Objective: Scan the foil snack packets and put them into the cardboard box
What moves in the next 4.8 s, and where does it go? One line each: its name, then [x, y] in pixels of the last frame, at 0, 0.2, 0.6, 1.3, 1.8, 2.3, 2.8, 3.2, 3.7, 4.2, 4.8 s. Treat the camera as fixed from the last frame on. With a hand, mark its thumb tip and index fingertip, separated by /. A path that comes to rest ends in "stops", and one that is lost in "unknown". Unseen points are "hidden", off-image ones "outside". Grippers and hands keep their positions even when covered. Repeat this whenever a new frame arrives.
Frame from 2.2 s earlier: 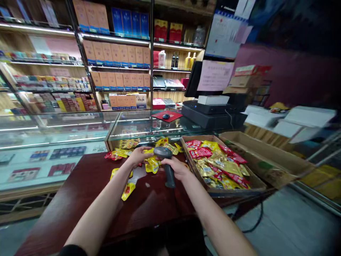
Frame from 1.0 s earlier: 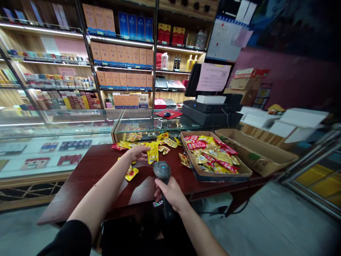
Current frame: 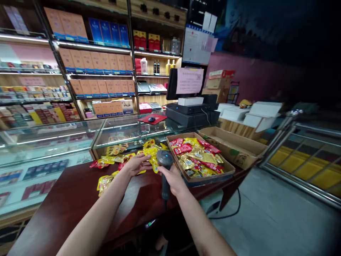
gray handheld barcode scanner: [165, 165] [184, 148] [201, 137] [151, 164] [149, 155] [151, 156] [150, 159] [146, 178] [142, 162] [138, 162] [155, 146]
yellow foil snack packet: [152, 158] [170, 144] [189, 139] stops
yellow foil snack packet: hidden hidden hidden [138, 164] [140, 170] [143, 164] [139, 159] [139, 157] [137, 147] [134, 148] [144, 143]
left hand: [151, 157]/[150, 156] [168, 141]/[167, 140] [174, 141]/[173, 138] [139, 169]/[134, 169] [136, 161]/[136, 159] [137, 155]/[139, 155] [138, 155]/[139, 156] [138, 153]/[138, 154] [136, 146]/[136, 147] [134, 146]/[132, 149] [145, 142]/[145, 143]
right hand: [159, 166]/[158, 163] [177, 148]/[176, 147] [194, 137]/[194, 135] [145, 167]/[146, 166] [146, 162]/[144, 157] [146, 162]/[145, 159] [144, 164]/[145, 163] [139, 181]/[143, 186] [135, 166]/[138, 172] [131, 166]/[134, 170] [150, 148]/[150, 147]

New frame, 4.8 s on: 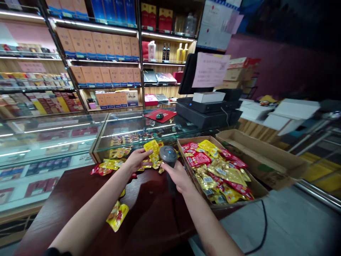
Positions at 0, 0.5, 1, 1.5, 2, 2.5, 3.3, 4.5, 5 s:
gray handheld barcode scanner: [168, 161] [238, 162] [195, 161] [167, 161] [170, 161] [164, 166] [155, 182] [186, 160] [232, 153]
yellow foil snack packet: [152, 150] [208, 147] [209, 148] [209, 148] [209, 148] [209, 148] [209, 148] [209, 148] hidden
gold foil snack packet: [160, 165] [160, 165] [160, 165] [158, 165] [152, 168] [150, 165] [147, 160] [171, 155] [207, 146]
left hand: [154, 151]/[154, 151] [212, 147]/[207, 144] [164, 155]/[164, 152] [152, 171]/[158, 162] [152, 167]/[151, 168] [147, 161]/[147, 161] [148, 156]/[146, 156] [176, 150]/[173, 152] [203, 143]/[197, 140]
right hand: [162, 163]/[161, 160] [226, 159]/[226, 157] [187, 163]/[186, 159] [162, 163]/[162, 163] [164, 164]/[163, 161] [160, 171]/[158, 166] [146, 186]/[150, 193] [179, 161]/[179, 155] [220, 151]/[219, 148]

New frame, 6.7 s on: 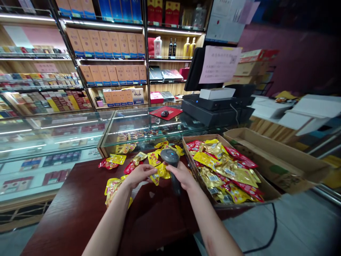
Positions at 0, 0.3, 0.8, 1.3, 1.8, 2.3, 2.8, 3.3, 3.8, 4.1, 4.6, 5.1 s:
gray handheld barcode scanner: [170, 161] [165, 162] [157, 178] [155, 178] [155, 177] [172, 163] [240, 158] [222, 157] [164, 157] [163, 161] [166, 163] [164, 163]
yellow foil snack packet: [160, 173] [154, 169] [149, 151] [149, 151] [149, 150] [157, 153] [211, 146] [224, 158] stops
yellow foil snack packet: hidden hidden hidden hidden hidden hidden [163, 157] [163, 157] [154, 160] [151, 159] [149, 168] [154, 170]
left hand: [157, 170]/[158, 172] [158, 172]/[158, 170] [151, 150]/[150, 149] [151, 150]/[151, 149] [152, 151]/[151, 149] [160, 153]/[160, 151] [222, 151]/[212, 146] [201, 151]/[194, 144] [155, 157]/[155, 152] [156, 168]/[154, 158] [153, 167]/[151, 166] [154, 167]/[154, 165]
right hand: [166, 167]/[163, 164] [162, 167]/[160, 161] [149, 183]/[152, 189] [147, 183]/[148, 185] [148, 183]/[150, 186] [165, 168]/[165, 164] [228, 157]/[225, 152] [211, 157]/[210, 152] [158, 160]/[158, 158] [158, 162]/[158, 162] [160, 166]/[159, 163] [159, 169]/[158, 167]

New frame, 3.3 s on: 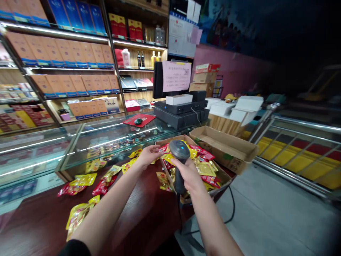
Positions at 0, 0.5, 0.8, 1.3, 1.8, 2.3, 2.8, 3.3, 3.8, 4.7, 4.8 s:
gray handheld barcode scanner: [180, 156] [134, 166] [135, 170] [136, 172] [133, 173] [127, 190] [126, 190] [126, 190] [140, 166] [215, 155] [203, 155]
yellow foil snack packet: [128, 166] [124, 171] [122, 171] [118, 181] [122, 183] [118, 165] [119, 163] [121, 164] [128, 163] [190, 150] [184, 155]
left hand: [165, 153]/[162, 147] [127, 168]/[128, 162] [129, 179]/[127, 169] [123, 179]/[122, 178] [124, 179]/[125, 176] [122, 164]/[121, 163] [122, 161]/[121, 159] [123, 162]/[123, 160] [131, 164]/[131, 162] [188, 152]/[185, 148] [177, 154]/[175, 150]
right hand: [171, 158]/[171, 153] [129, 170]/[129, 168] [129, 172]/[129, 173] [130, 176]/[130, 173] [127, 180]/[127, 178] [118, 199]/[122, 202] [115, 199]/[118, 205] [115, 199]/[118, 201] [134, 171]/[133, 166] [203, 154]/[203, 149] [192, 156]/[192, 151]

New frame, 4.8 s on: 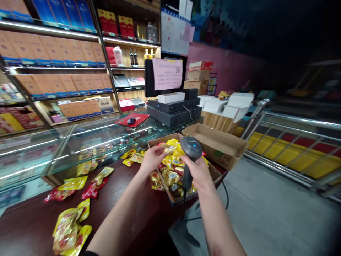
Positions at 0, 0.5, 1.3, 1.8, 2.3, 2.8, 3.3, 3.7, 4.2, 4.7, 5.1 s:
gray handheld barcode scanner: [191, 153] [123, 171] [121, 180] [124, 178] [122, 189] [113, 201] [115, 200] [122, 182] [178, 161] [176, 164] [127, 177]
gold foil snack packet: [104, 174] [104, 174] [119, 190] [117, 181] [112, 174] [112, 176] [112, 175] [113, 177] [166, 174] [165, 176] [181, 181]
left hand: [167, 153]/[166, 149] [103, 173]/[98, 171] [107, 192]/[108, 173] [110, 176]/[112, 175] [106, 172]/[107, 169] [110, 171]/[110, 168] [110, 171]/[111, 168] [113, 171]/[114, 168] [169, 164]/[167, 161] [159, 164]/[157, 159] [108, 182]/[108, 173]
right hand: [180, 155]/[181, 149] [118, 178]/[117, 174] [117, 186]/[115, 184] [117, 185]/[116, 180] [112, 198]/[115, 193] [103, 212]/[108, 217] [105, 210]/[110, 217] [115, 191]/[116, 187] [169, 165]/[169, 160] [166, 169]/[166, 162] [120, 187]/[120, 181]

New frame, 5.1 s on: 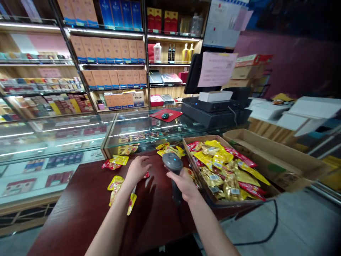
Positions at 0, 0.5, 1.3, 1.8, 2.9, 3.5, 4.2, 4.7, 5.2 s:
gray handheld barcode scanner: [173, 166] [164, 171] [164, 161] [163, 167] [160, 178] [181, 159] [250, 147] [164, 166] [139, 185]
red foil snack packet: [145, 175] [144, 168] [154, 169] [149, 160] [151, 156] [165, 153] hidden hidden hidden
left hand: [151, 166]/[150, 159] [146, 173]/[146, 169] [155, 169]/[155, 169] [150, 160]/[148, 159] [153, 157]/[151, 156] [165, 155]/[165, 154] [223, 143]/[216, 140] [154, 164]/[153, 158] [133, 187]/[132, 179]
right hand: [167, 173]/[165, 168] [159, 177]/[157, 171] [161, 167]/[159, 163] [157, 172]/[157, 170] [153, 184]/[155, 186] [175, 164]/[173, 161] [239, 148]/[234, 145] [160, 174]/[157, 169] [135, 191]/[133, 187]

